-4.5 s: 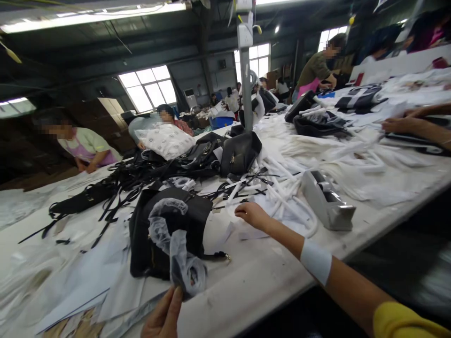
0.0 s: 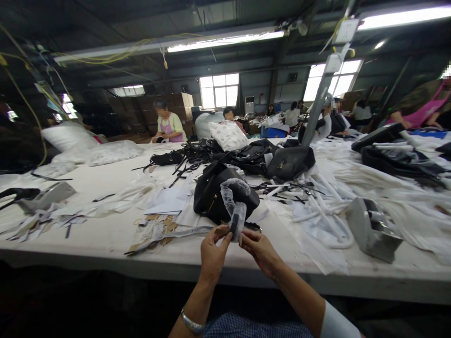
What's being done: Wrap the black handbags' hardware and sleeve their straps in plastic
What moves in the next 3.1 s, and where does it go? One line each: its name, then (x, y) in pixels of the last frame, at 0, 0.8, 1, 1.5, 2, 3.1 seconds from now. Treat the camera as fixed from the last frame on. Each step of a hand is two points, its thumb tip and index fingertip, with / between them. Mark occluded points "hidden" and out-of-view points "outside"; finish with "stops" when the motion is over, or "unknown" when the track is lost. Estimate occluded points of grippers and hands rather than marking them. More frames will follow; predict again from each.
right hand: (241, 237)/(236, 232) (233, 235)/(234, 235) (231, 237)/(236, 240) (233, 232)/(234, 236) (236, 235)/(232, 233) unknown

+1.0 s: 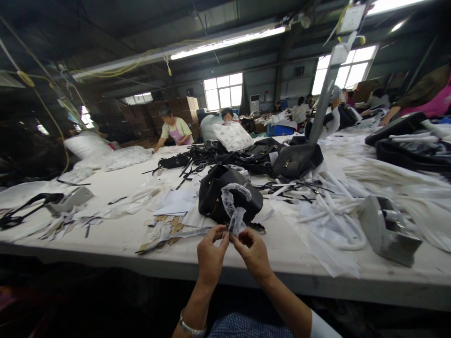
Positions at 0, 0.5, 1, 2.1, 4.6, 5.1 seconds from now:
left hand: (229, 235)/(227, 228) (235, 240)/(230, 221) (238, 240)/(227, 220) (239, 239)/(229, 231) unknown

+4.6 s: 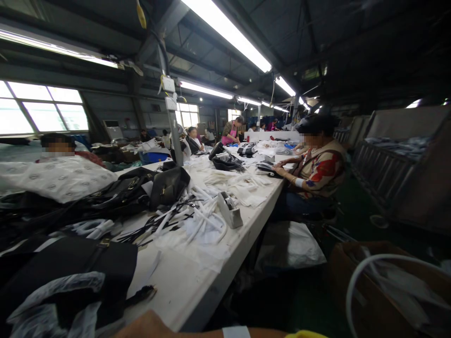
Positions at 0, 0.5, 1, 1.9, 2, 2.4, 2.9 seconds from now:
black handbag with plastic-sleeved straps: hidden hidden (38, 311) (17, 323) (16, 319) (21, 316) (37, 306)
small protective paper strip: hidden hidden outside outside outside outside (114, 312)

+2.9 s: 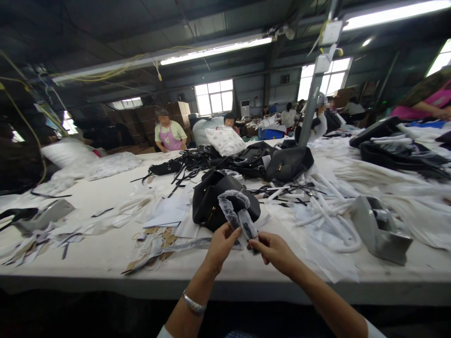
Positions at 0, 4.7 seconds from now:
small protective paper strip: (249, 231) (242, 198)
left hand: (239, 226)/(240, 222) (252, 280)/(255, 277)
right hand: (252, 240)/(251, 247) outside

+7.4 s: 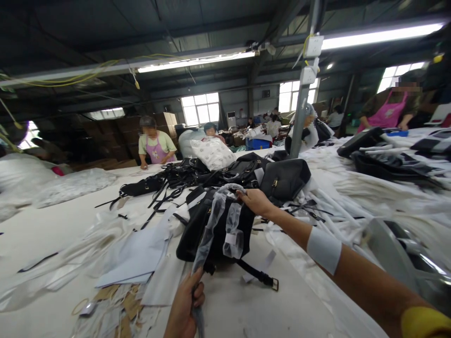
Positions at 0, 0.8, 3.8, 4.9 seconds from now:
black handbag with plastic-sleeved straps: (217, 225) (248, 303) (244, 304) (254, 302)
left hand: (204, 269)/(201, 271) outside unknown
right hand: (237, 192)/(239, 201) (270, 228)/(268, 234) outside outside

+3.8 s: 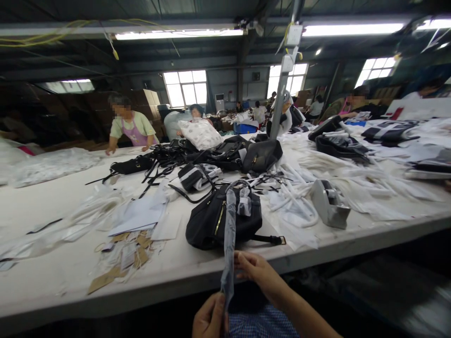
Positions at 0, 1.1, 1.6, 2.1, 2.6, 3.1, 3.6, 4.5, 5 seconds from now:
black handbag with plastic-sleeved straps: (224, 218) (230, 218) (237, 214) (238, 212) (241, 212) (244, 214) (239, 213) (240, 214) (240, 206)
right hand: (239, 255)/(228, 254) outside (269, 231)/(263, 224) (257, 230)/(258, 218) (266, 244)/(259, 240) (262, 239)/(254, 234) (254, 226)/(250, 223) (268, 229)/(266, 230) (260, 236)/(256, 227)

